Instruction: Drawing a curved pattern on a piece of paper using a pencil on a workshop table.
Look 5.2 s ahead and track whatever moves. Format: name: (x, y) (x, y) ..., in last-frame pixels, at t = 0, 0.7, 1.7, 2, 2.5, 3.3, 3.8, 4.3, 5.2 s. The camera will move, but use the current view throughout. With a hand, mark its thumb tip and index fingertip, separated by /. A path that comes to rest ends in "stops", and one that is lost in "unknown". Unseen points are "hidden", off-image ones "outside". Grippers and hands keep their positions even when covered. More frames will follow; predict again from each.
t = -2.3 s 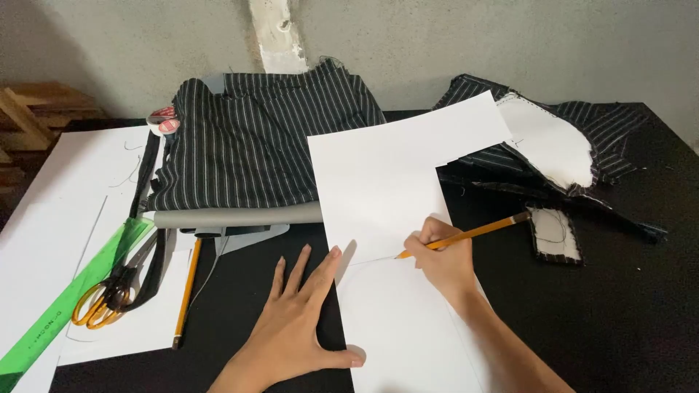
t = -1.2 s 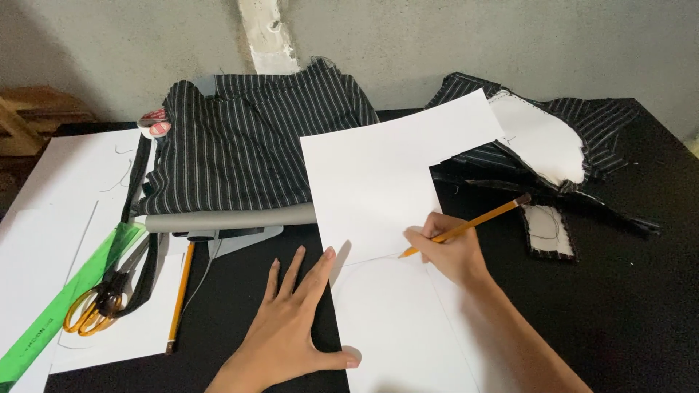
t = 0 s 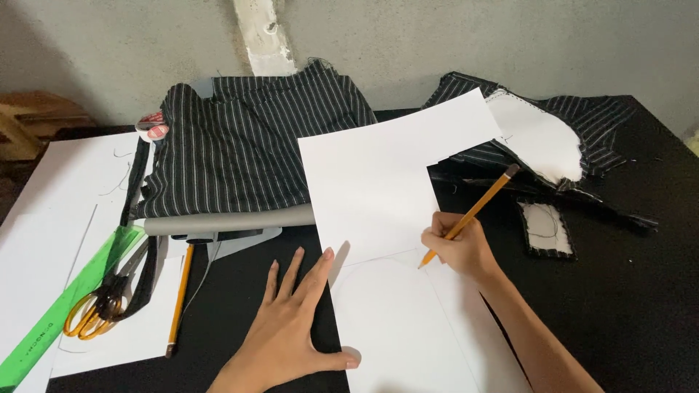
yellow pencil with dark end: (469, 216) (470, 216) (458, 251) (473, 252) (471, 257) (469, 262) (470, 259) stops
L-shaped white paper sheet: (382, 240) (386, 242) (398, 239) stops
left hand: (358, 362)/(329, 251) (357, 363)/(327, 250) (361, 353)/(367, 299) stops
right hand: (427, 238)/(451, 247) (417, 228)/(443, 247) (401, 247)/(428, 269) (415, 256)/(444, 271) (413, 258)/(444, 274) (417, 276)/(446, 287) (419, 273)/(448, 283) stops

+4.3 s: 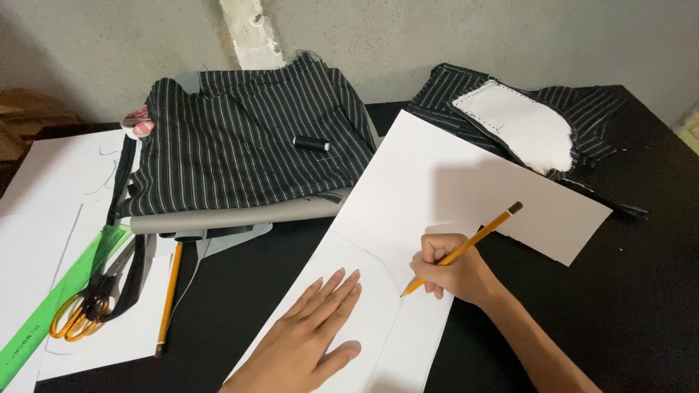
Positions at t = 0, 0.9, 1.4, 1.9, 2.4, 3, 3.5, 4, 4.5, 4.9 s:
yellow pencil with dark end: (461, 250) (461, 247) (453, 244) (455, 241) (462, 247) (511, 274) (494, 287) (465, 306) (457, 316) (457, 318)
L-shaped white paper sheet: (388, 230) (388, 230) (388, 230) (388, 230) (388, 230) (408, 232) (406, 243) stops
left hand: (359, 348)/(360, 287) (359, 349)/(361, 288) (358, 348)/(361, 288) (359, 348)/(360, 288) (358, 348)/(361, 288) (427, 348)/(400, 280) (453, 383)/(461, 360) (452, 366)/(458, 353) outside/(458, 355) (447, 381)/(458, 356)
right hand: (411, 264)/(439, 274) (410, 261)/(443, 272) (396, 245)/(417, 261) (399, 243)/(427, 257) (411, 260)/(439, 268) (463, 252)/(450, 260) (437, 273)/(452, 278) (418, 292)/(428, 300) (406, 326)/(419, 322) (405, 327)/(421, 328)

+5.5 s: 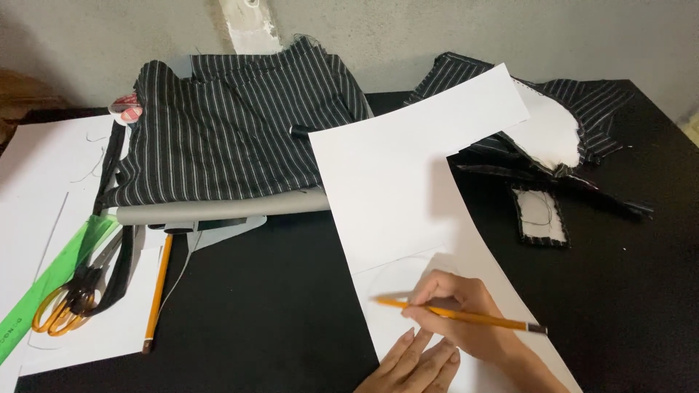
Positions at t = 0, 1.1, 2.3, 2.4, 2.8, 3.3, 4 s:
yellow pencil with dark end: (459, 314) (463, 313) (433, 242) (431, 244) (434, 241) (431, 246) (444, 241)
L-shaped white paper sheet: (406, 237) (406, 237) (379, 255) stops
left hand: outside/(458, 355) (446, 368)/(456, 351) (431, 380)/(427, 340) (424, 371)/(426, 337) (419, 362)/(426, 337) (416, 360)/(425, 338) outside/(453, 380)
right hand: (404, 314)/(415, 314) (419, 292)/(426, 302) (373, 252)/(408, 266) (372, 254)/(402, 269) (378, 251)/(406, 265) (371, 255)/(402, 268) (388, 255)/(421, 265)

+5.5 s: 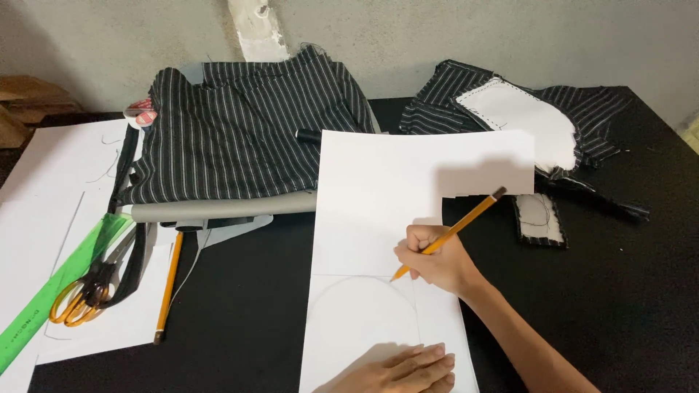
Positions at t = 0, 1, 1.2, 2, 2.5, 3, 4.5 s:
yellow pencil with dark end: (448, 236) (465, 242) (461, 249) (475, 258) (474, 260) (474, 258) (466, 250)
left hand: (426, 379)/(452, 370) (433, 391)/(455, 370) outside/(454, 373) (431, 386)/(451, 367) outside/(452, 371) (429, 384)/(452, 369) (434, 389)/(451, 370)
right hand: (397, 250)/(427, 261) (411, 258)/(441, 271) (400, 259)/(429, 275) (418, 276)/(451, 285) (416, 276)/(453, 284) (418, 276)/(451, 286) (407, 260)/(439, 279)

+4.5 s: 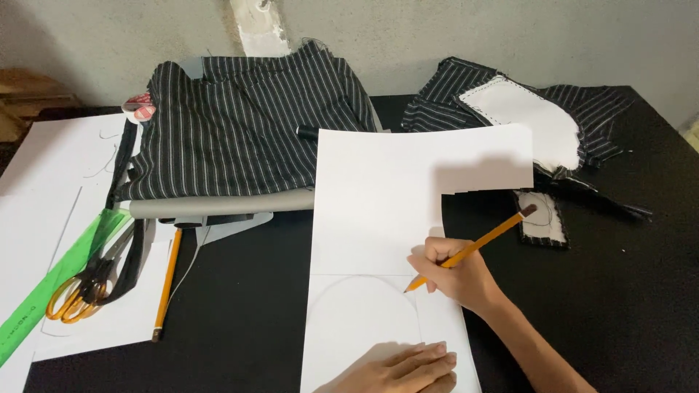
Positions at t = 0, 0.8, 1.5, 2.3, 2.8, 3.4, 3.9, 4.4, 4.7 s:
yellow pencil with dark end: (470, 250) (474, 257) (478, 253) (474, 251) (453, 217) stops
L-shaped white paper sheet: (379, 253) (401, 224) stops
left hand: (436, 389)/(453, 371) (385, 314)/(370, 261) stops
right hand: (410, 260)/(442, 279) (413, 248)/(437, 270) (425, 252)/(450, 268) (421, 251)/(448, 266) (402, 218)/(427, 237) (402, 217)/(428, 234) (401, 218)/(429, 234) (408, 217)/(434, 231) (401, 218)/(429, 233)

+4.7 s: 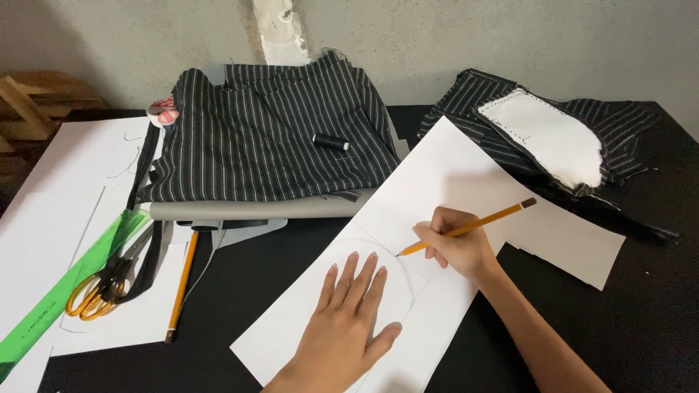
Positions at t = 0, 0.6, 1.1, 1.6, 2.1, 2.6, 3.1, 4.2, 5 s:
yellow pencil with dark end: (466, 228) (496, 255) (484, 242) (528, 270) (524, 360) (519, 360) (522, 361) (522, 366) (494, 372)
L-shaped white paper sheet: (411, 236) (416, 246) (435, 263) (466, 274) stops
left hand: (399, 327)/(384, 271) (398, 342)/(394, 294) outside/(444, 366) outside/(505, 391) (453, 376)/(458, 362) (456, 370)/(462, 359) (453, 374)/(462, 359) (457, 369)/(462, 361) (456, 382)/(457, 365)
right hand: (415, 229)/(443, 246) (448, 231)/(450, 232) (440, 225)/(439, 228) (477, 244)/(472, 239) (469, 328)/(479, 338) (473, 329)/(483, 339) (477, 330)/(487, 340) (488, 335)/(498, 349) (446, 348)/(455, 347)

